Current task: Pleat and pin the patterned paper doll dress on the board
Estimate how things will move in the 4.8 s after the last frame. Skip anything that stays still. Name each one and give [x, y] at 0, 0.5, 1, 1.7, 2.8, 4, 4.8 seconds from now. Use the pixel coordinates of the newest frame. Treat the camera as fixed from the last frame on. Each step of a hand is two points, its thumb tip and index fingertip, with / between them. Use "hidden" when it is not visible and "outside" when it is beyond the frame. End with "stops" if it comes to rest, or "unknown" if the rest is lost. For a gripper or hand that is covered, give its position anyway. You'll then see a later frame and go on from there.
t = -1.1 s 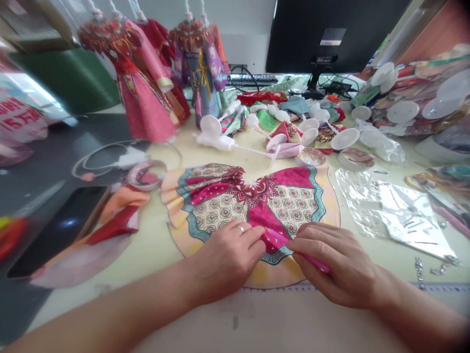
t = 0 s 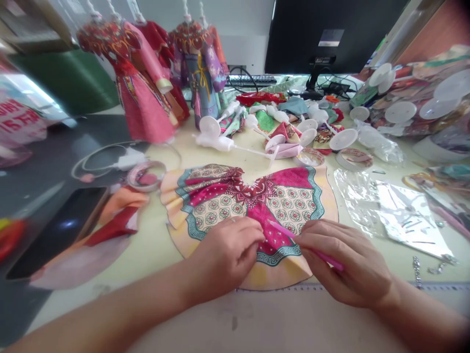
pink pen-shaped craft knife: [305, 244] [309, 255] [308, 256] [310, 258] [316, 264] [327, 265] [323, 243]
left hand: [254, 241]/[268, 243] [253, 231]/[264, 233] [255, 233]/[267, 235] [256, 234]/[267, 235] [255, 233]/[268, 235] [259, 242]/[259, 247] [261, 235]/[267, 234]
right hand: [307, 248]/[296, 245] [317, 260]/[301, 257] [320, 264]/[302, 263] [323, 265]/[304, 261] [328, 266]/[308, 266] [338, 267]/[318, 267] [323, 254]/[306, 247]

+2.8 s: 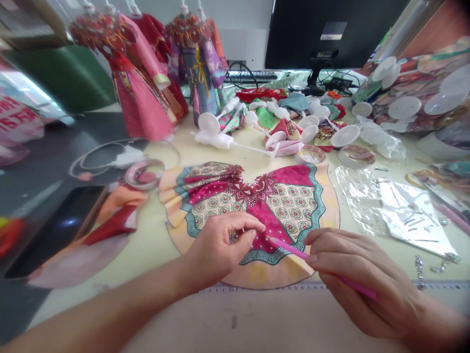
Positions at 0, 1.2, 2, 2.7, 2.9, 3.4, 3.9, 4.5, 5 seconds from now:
pink pen-shaped craft knife: [317, 264] [329, 265] [325, 243] [300, 224] [301, 224] [309, 223] [302, 230] [298, 233] [293, 242]
left hand: [255, 232]/[269, 234] [259, 241]/[259, 246] [261, 234]/[267, 233] [274, 265]/[290, 234] [274, 267]/[290, 234] [274, 267]/[288, 235] [278, 269]/[296, 235] [280, 273]/[300, 241] [276, 253]/[291, 242]
right hand: [330, 266]/[309, 266] [340, 267]/[320, 267] [324, 253]/[307, 247] [296, 241]/[290, 238] [298, 239]/[291, 238] [305, 233]/[298, 239] [296, 239]/[289, 240] [294, 243]/[285, 244] [288, 247]/[283, 251]

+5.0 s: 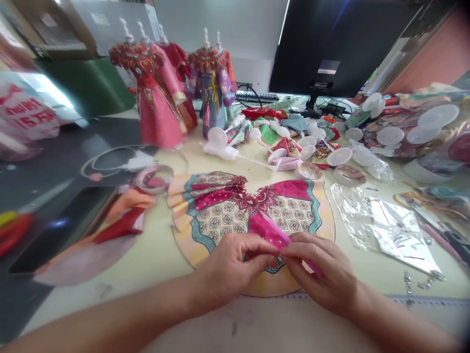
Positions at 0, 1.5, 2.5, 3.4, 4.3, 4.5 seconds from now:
pink pen-shaped craft knife: [294, 249] [305, 238] [320, 256] [313, 257] [286, 238] [284, 239]
left hand: [279, 259]/[292, 250] [271, 242]/[276, 249] [264, 233]/[267, 238] [266, 235]/[272, 241] [247, 236]/[246, 245] [248, 236]/[246, 245]
right hand: [289, 254]/[285, 257] [304, 249]/[294, 246] [332, 268]/[314, 256] [325, 268]/[305, 262] [292, 239]/[286, 240] [289, 238]/[284, 240]

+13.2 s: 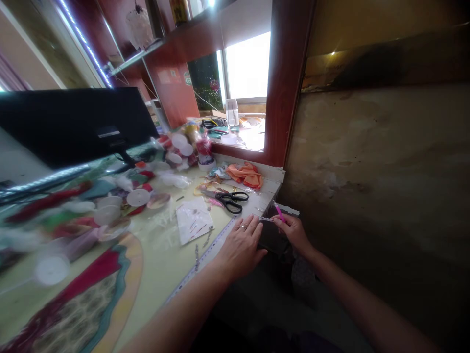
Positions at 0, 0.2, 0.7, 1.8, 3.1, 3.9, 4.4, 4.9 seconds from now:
pink pen-shaped craft knife: [280, 214] [280, 214] [281, 213] [281, 215] [270, 218] stops
right hand: [273, 218]/[270, 217] [273, 218]/[271, 218] [273, 214]/[272, 216] [274, 218]/[271, 219] [261, 219]/[262, 218] stops

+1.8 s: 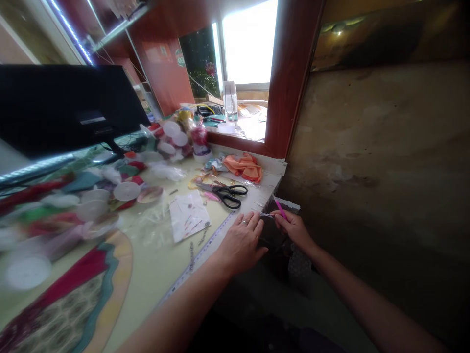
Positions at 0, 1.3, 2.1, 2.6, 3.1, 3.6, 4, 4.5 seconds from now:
pink pen-shaped craft knife: [281, 210] [269, 214] stops
right hand: [274, 213]/[271, 215] [261, 214]/[261, 213] stops

